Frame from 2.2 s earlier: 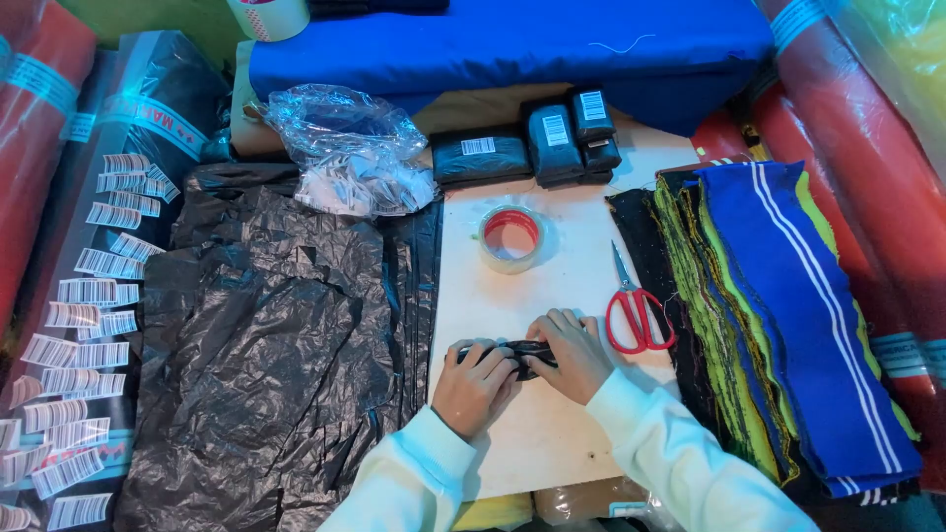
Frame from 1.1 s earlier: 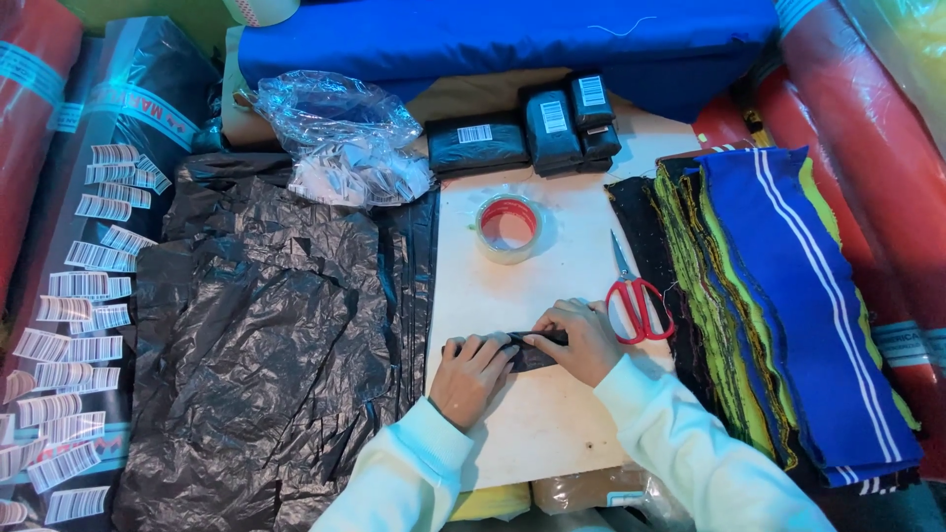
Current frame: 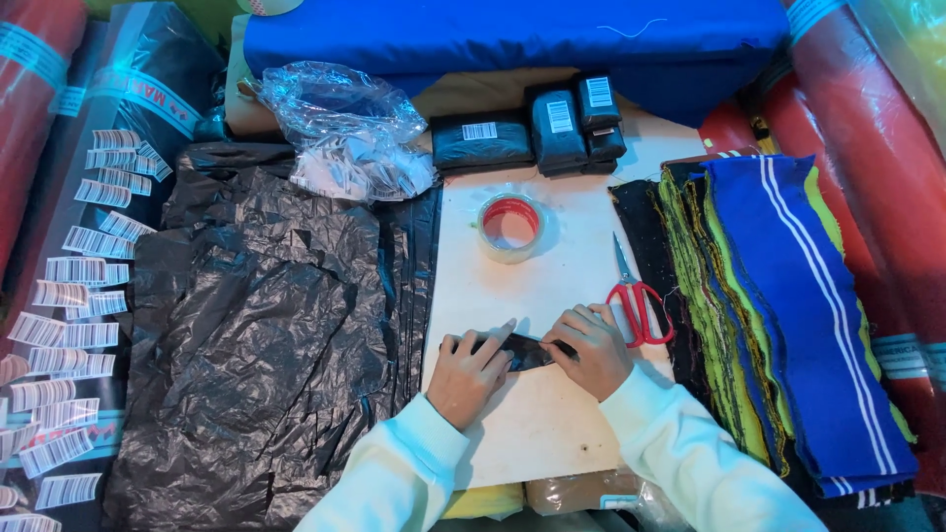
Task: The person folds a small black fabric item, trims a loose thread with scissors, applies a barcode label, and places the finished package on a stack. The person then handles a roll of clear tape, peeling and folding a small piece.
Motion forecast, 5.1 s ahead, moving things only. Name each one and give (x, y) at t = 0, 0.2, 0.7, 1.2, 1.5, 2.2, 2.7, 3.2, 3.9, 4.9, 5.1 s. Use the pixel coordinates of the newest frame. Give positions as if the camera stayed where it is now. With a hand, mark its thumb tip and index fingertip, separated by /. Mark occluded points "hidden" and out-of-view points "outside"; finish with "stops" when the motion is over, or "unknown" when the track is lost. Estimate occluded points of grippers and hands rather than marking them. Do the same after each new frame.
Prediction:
small black plastic-wrapped package: (514, 352) (516, 351) (521, 355) (518, 356) (509, 356) (499, 355) (496, 351) stops
left hand: (512, 359)/(503, 359) (509, 360)/(507, 351) (517, 355)/(514, 348) (514, 358)/(513, 349) (520, 349)/(521, 349) (521, 382)/(524, 350) (511, 371)/(519, 350) (511, 364)/(501, 362) (518, 362)/(506, 361) stops
right hand: (543, 337)/(549, 345) (545, 339)/(553, 350) (550, 349)/(556, 354) (561, 349)/(560, 349) (564, 342)/(561, 351) (573, 371)/(573, 352) (550, 365)/(542, 358) (548, 364)/(550, 364) (558, 362)/(559, 362) (548, 355)/(547, 330) (555, 350)/(554, 329)

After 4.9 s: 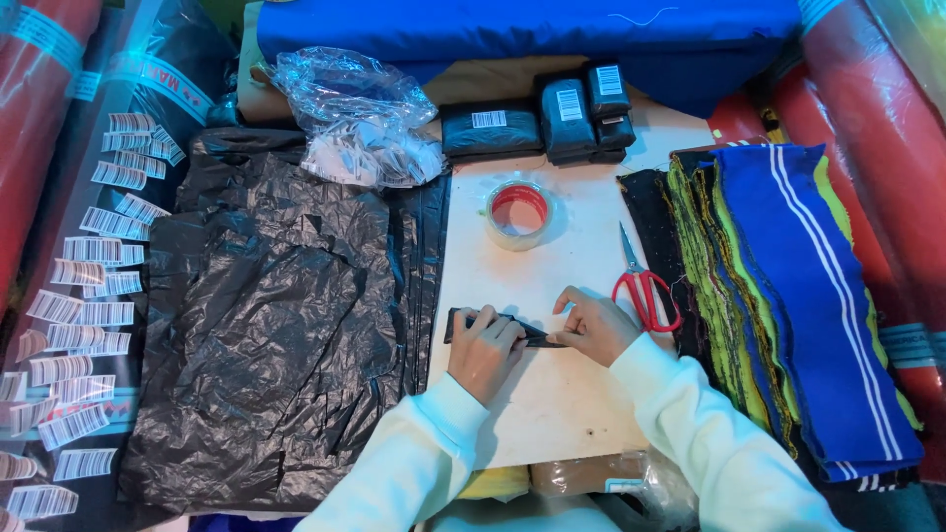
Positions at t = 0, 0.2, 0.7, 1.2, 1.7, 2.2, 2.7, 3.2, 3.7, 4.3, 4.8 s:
small black plastic-wrapped package: (501, 330) (504, 328) (493, 314) (509, 302) stops
left hand: (526, 340)/(517, 339) (527, 339)/(518, 343) (500, 341)/(508, 335) (500, 327)/(499, 330) (513, 349)/(513, 350) (524, 356)/(522, 358) (532, 359)/(527, 365) (522, 354)/(518, 354) (506, 349)/(511, 342) (515, 350)/(505, 355) (512, 349)/(503, 352)
right hand: (559, 339)/(558, 315) (566, 334)/(565, 314) (550, 354)/(550, 355) (524, 361)/(527, 344) (527, 354)/(526, 341) (536, 349)/(526, 345) (545, 347)/(528, 344) (530, 351)/(532, 354) (531, 341)/(541, 350) (523, 338)/(530, 339) (521, 337)/(523, 338)

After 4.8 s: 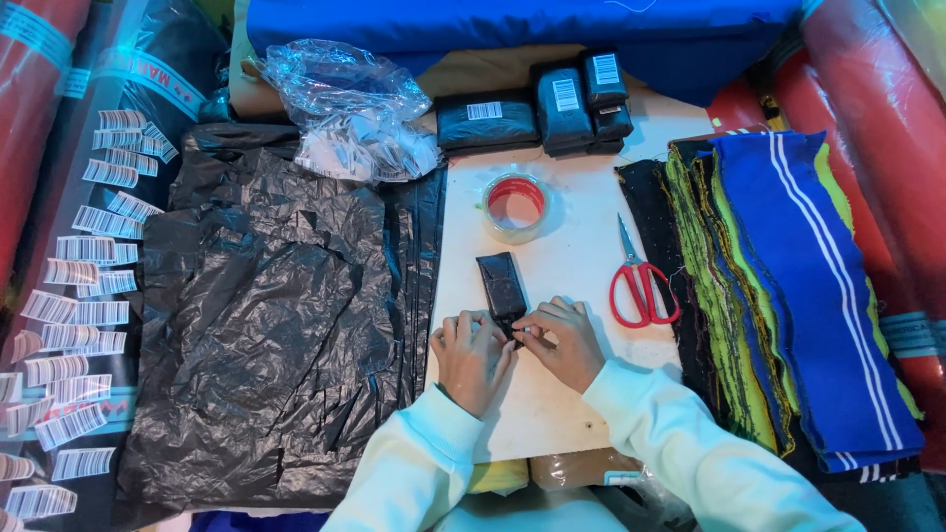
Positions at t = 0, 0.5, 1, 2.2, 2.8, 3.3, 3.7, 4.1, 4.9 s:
left hand: (508, 344)/(498, 347) (507, 346)/(497, 350) (511, 350)/(500, 352) (504, 346)/(496, 332) (499, 344)/(495, 339) (496, 343)/(496, 337) (501, 345)/(499, 343) (505, 357)/(504, 355) (510, 369)/(519, 358)
right hand: (516, 331)/(518, 332) (516, 328)/(513, 333) (514, 329)/(514, 331) (512, 334)/(518, 328) (514, 334)/(520, 329) (521, 357)/(523, 353) (528, 347)/(527, 350) (532, 338)/(523, 335) (525, 332)/(522, 330)

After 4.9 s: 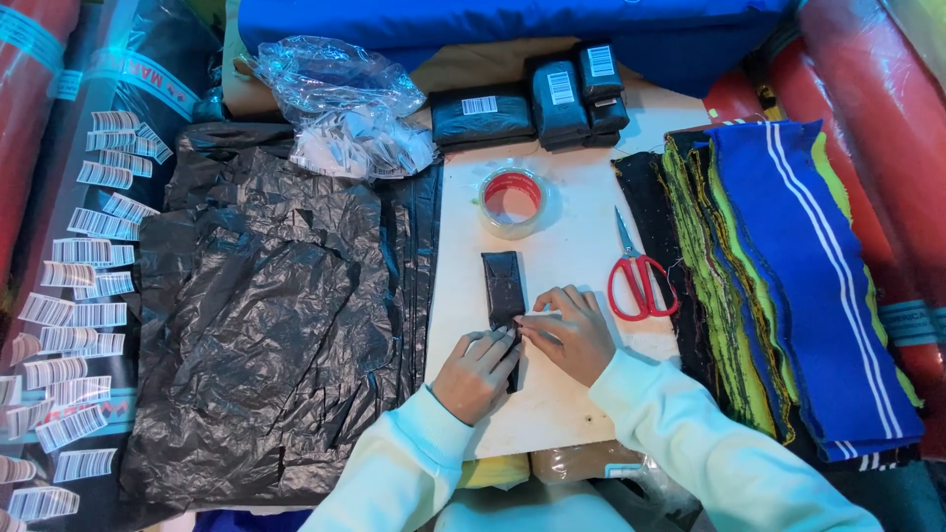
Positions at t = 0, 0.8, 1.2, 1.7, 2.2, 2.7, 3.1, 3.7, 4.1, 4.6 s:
left hand: (509, 365)/(518, 353) (523, 358)/(512, 352) (510, 350)/(512, 348) (511, 351)/(507, 342) (509, 344)/(501, 345) (484, 327)/(485, 332) (503, 341)/(500, 337) (499, 336)/(492, 336) (482, 323)/(477, 326) (491, 322)/(488, 323)
right hand: (524, 327)/(521, 325) (529, 323)/(524, 327) (523, 322)/(525, 323) (519, 323)/(524, 325) (517, 328)/(524, 330) (515, 328)/(519, 328) (511, 341)/(516, 325) (510, 352)/(514, 340) (504, 374)/(516, 357) (506, 374)/(519, 365)

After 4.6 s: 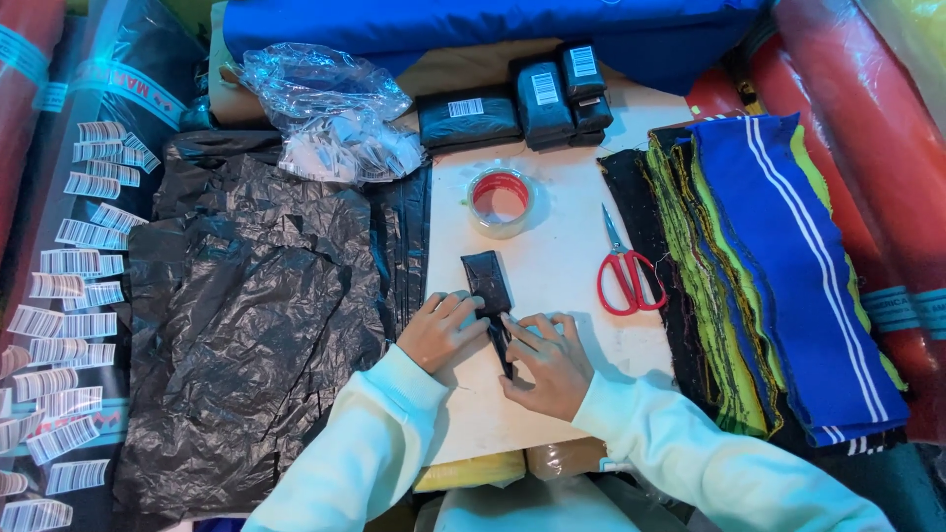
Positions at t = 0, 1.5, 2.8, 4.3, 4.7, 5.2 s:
left hand: (483, 322)/(480, 323) (493, 346)/(493, 345) (534, 375)/(521, 372) (498, 349)/(492, 328) (498, 350)/(491, 332) (500, 347)/(493, 347)
right hand: (500, 373)/(513, 364) (509, 361)/(508, 345) (531, 394)/(508, 341) (505, 337)/(509, 324) stops

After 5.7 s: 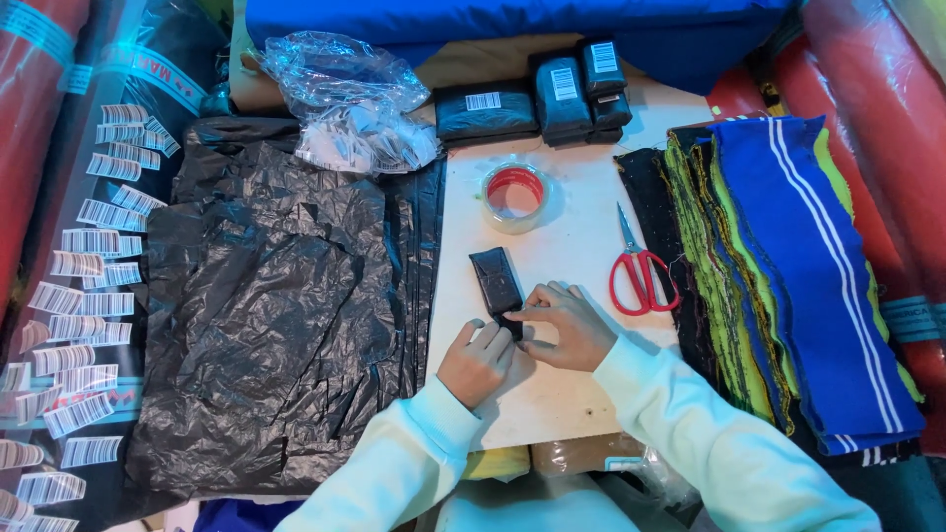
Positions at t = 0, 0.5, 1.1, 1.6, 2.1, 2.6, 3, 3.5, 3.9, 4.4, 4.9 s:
left hand: (509, 348)/(506, 350) (498, 294)/(495, 298) (494, 275)/(489, 282) (492, 289)/(487, 294) (489, 280)/(491, 293) (488, 277)/(491, 292) (487, 276)/(491, 289) (489, 274)/(487, 285) stops
right hand: (518, 342)/(511, 321) (521, 332)/(518, 304) (504, 285)/(507, 280) (502, 288)/(503, 281) (506, 291)/(511, 289) (505, 285)/(507, 284) (502, 281)/(502, 282) stops

